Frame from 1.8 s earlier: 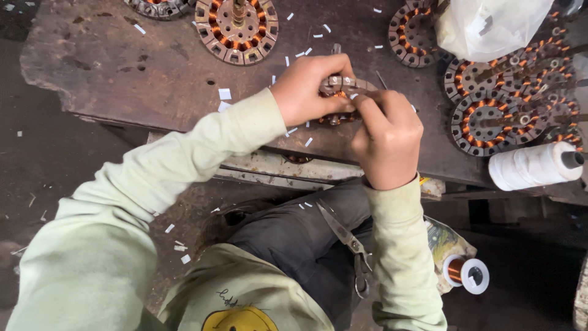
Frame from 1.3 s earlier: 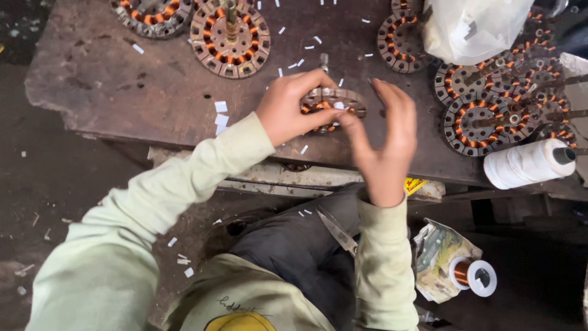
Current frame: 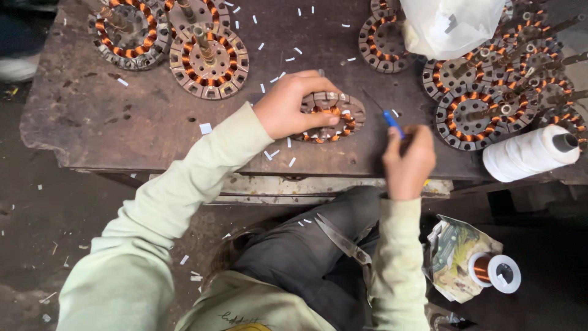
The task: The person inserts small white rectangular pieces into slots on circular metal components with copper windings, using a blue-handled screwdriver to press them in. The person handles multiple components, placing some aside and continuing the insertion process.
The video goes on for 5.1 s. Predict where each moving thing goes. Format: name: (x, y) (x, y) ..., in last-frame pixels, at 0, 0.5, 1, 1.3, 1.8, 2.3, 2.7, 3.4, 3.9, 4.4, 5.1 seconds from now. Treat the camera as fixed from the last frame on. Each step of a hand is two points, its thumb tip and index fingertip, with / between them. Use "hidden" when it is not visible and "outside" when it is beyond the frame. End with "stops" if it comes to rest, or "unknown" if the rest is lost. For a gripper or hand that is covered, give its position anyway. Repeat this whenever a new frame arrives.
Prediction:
round metal stator with copper windings and shaft: (327, 118) (326, 123) (327, 120) (327, 123) (328, 125) (322, 105) stops
blue-handled screwdriver: (386, 115) (399, 144) (353, 155) (354, 159) (347, 162) (387, 119) (371, 107) (381, 121) stops
small white insulation piece: (207, 151) (207, 151) (207, 151) (207, 151) (207, 151) hidden hidden (210, 139) (255, 124) (315, 104) (335, 84)
left hand: (337, 123)/(337, 97) (329, 126)/(339, 108) (333, 126)/(340, 105) (337, 127)/(344, 104) (338, 127)/(345, 103) (330, 90)/(325, 77) (257, 115)/(242, 88) (210, 143)/(210, 136) (197, 119)/(189, 116) (306, 104)/(303, 77) (322, 94)/(321, 79)
right hand: (394, 127)/(406, 133) (382, 127)/(389, 124) (348, 133)/(353, 120) (345, 136)/(351, 123) (337, 141)/(345, 123) (378, 114)/(387, 89) (359, 105)/(371, 76) (326, 127)/(347, 96) (327, 124)/(347, 94) (324, 104)/(324, 96) (348, 97)/(345, 84)

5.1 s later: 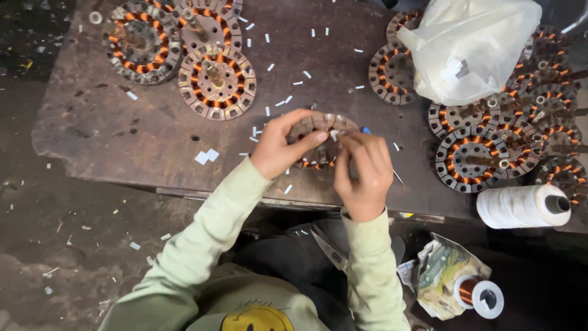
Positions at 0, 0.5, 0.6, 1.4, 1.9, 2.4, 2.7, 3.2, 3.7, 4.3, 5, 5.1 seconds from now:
round metal stator with copper windings and shaft: (322, 138) (324, 152) (325, 154) (328, 161) (328, 188) (323, 139) (321, 139) (326, 141) (327, 151) (329, 167) stops
small white insulation piece: (334, 134) (338, 150) (337, 151) (339, 166) (338, 183) hidden hidden hidden hidden hidden hidden hidden
small white insulation piece: (202, 158) (202, 158) (202, 158) (202, 158) (202, 158) (202, 157) (202, 156) (297, 170) (341, 160) (340, 174) stops
left hand: (322, 137)/(323, 121) (325, 158)/(327, 135) (328, 160)/(329, 137) (337, 176)/(333, 148) (331, 199)/(330, 175) (231, 155)/(224, 134) (206, 166)/(207, 147) (288, 173)/(297, 145) (323, 158)/(319, 138) (329, 177)/(333, 157) (333, 181)/(335, 160) (334, 180)/(336, 159)
right hand: (345, 149)/(342, 139) (346, 165)/(346, 160) (346, 169)/(345, 161) (354, 173)/(364, 157) (334, 197)/(349, 179) (324, 134)/(347, 119) (323, 134)/(354, 110) (303, 175)/(304, 163) (348, 170)/(354, 165) (354, 194)/(351, 182) stops

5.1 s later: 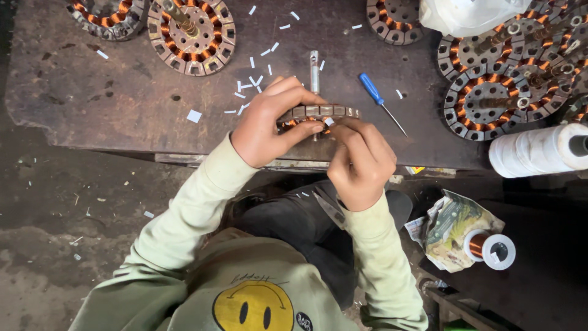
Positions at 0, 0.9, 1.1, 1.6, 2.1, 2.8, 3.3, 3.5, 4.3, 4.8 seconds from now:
round metal stator with copper windings and shaft: (317, 117) (347, 119) (342, 116) (320, 125) (309, 143) (310, 144) (319, 135) (318, 135) stops
blue-handled screwdriver: (381, 103) (381, 103) (381, 103) (381, 103) (381, 103) (381, 103) (379, 110) (406, 111) (377, 162) (360, 164)
small white insulation piece: (329, 121) (357, 119) (355, 116) (326, 128) (315, 140) (317, 140) (320, 132) (317, 133) hidden hidden
left hand: (320, 130)/(320, 106) (330, 130)/(345, 101) (331, 129)/(345, 102) (320, 133)/(322, 107) (310, 155)/(312, 128) (310, 156)/(312, 127) (314, 151)/(313, 125) (316, 152)/(312, 124) (318, 158)/(313, 124) (313, 156)/(311, 125)
right hand: (346, 144)/(337, 128) (350, 145)/(350, 129) (347, 143)/(353, 126) (335, 135)/(363, 102) (306, 155)/(331, 130) (311, 157)/(333, 132) (381, 117)/(387, 112) (399, 113)/(406, 115) (351, 148)/(381, 153) (337, 145)/(364, 149)

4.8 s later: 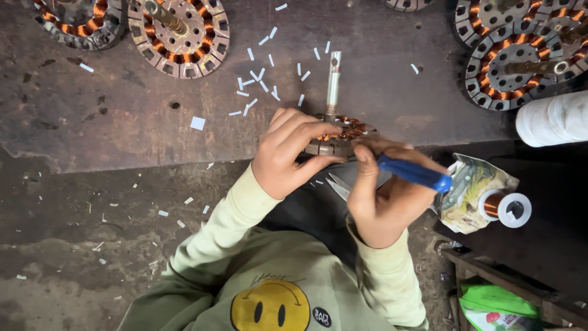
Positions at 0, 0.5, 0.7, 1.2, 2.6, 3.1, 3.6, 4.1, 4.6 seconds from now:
round metal stator with copper windings and shaft: (335, 141) (338, 145) (336, 132) (320, 126) (311, 115) (317, 109) (320, 108) (329, 105) (337, 105)
blue-handled screwdriver: (386, 162) (389, 163) (498, 202) (416, 152) (410, 175) (347, 171) (338, 155) (368, 141) (378, 121)
left hand: (337, 162)/(331, 128) (341, 160)/(337, 133) (341, 145)/(336, 117) (314, 137)/(309, 113) (313, 121)/(301, 96) (312, 127)/(304, 94) (320, 121)/(313, 92) (331, 118)/(323, 93) (335, 116)/(332, 91)
right hand: (364, 149)/(397, 154) (380, 154)/(400, 152) (476, 186)/(526, 192) (413, 147)/(432, 140) (402, 169)/(403, 167) (346, 183)/(351, 155) (340, 173)/(337, 130) (379, 154)/(355, 116) (385, 130)/(364, 104)

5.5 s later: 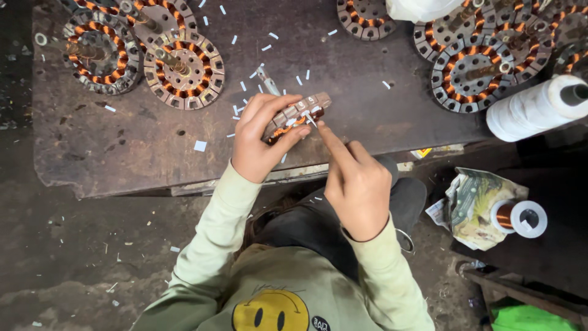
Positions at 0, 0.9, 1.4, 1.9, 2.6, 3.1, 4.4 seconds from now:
round metal stator with copper windings and shaft: (297, 117) (296, 110) (300, 117) (299, 111) (265, 119) (270, 121) (278, 129)
blue-handled screwdriver: (334, 147) (339, 135) (345, 129) (342, 132) (312, 140) (310, 148) (345, 157)
left hand: (306, 131)/(294, 98) (304, 120)/(298, 96) (306, 126)/(300, 97) (305, 119)/(299, 95) (259, 123)/(247, 101) (285, 131)/(267, 109) (287, 135)/(275, 112)
right hand: (338, 158)/(323, 124) (347, 142)/(321, 111) (348, 134)/(323, 107) (336, 130)/(332, 119) (313, 144)/(298, 121) (313, 158)/(296, 133) (343, 164)/(334, 141)

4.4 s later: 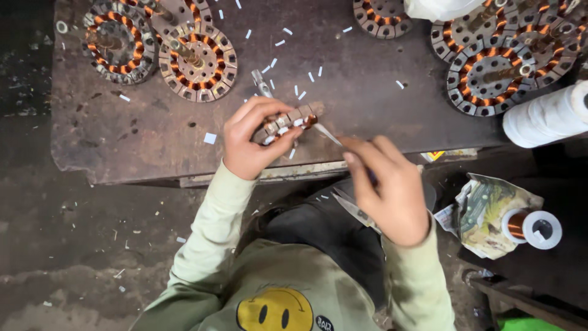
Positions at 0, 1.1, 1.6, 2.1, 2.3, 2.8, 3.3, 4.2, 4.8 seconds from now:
round metal stator with copper windings and shaft: (288, 124) (315, 127) (318, 123) (317, 123) (315, 122) (315, 119) (312, 123) (307, 127) (311, 123)
blue-handled screwdriver: (354, 154) (365, 130) (362, 103) (351, 105) (345, 102) (277, 149) (388, 109) (300, 114) (438, 91)
left hand: (296, 130)/(285, 107) (325, 138)/(316, 110) (332, 136)/(322, 106) (330, 137)/(323, 104) (329, 136)/(321, 105) (318, 133)/(316, 108) (321, 134)/(316, 112) (317, 133)/(308, 114) (313, 133)/(310, 110)
right hand: (351, 162)/(343, 138) (391, 123)/(404, 111) (367, 83)/(395, 76) (346, 85)/(383, 81) (340, 78)/(375, 78) (278, 159)/(280, 150) (421, 90)/(432, 101) (297, 118)/(304, 112) (467, 78)/(479, 77)

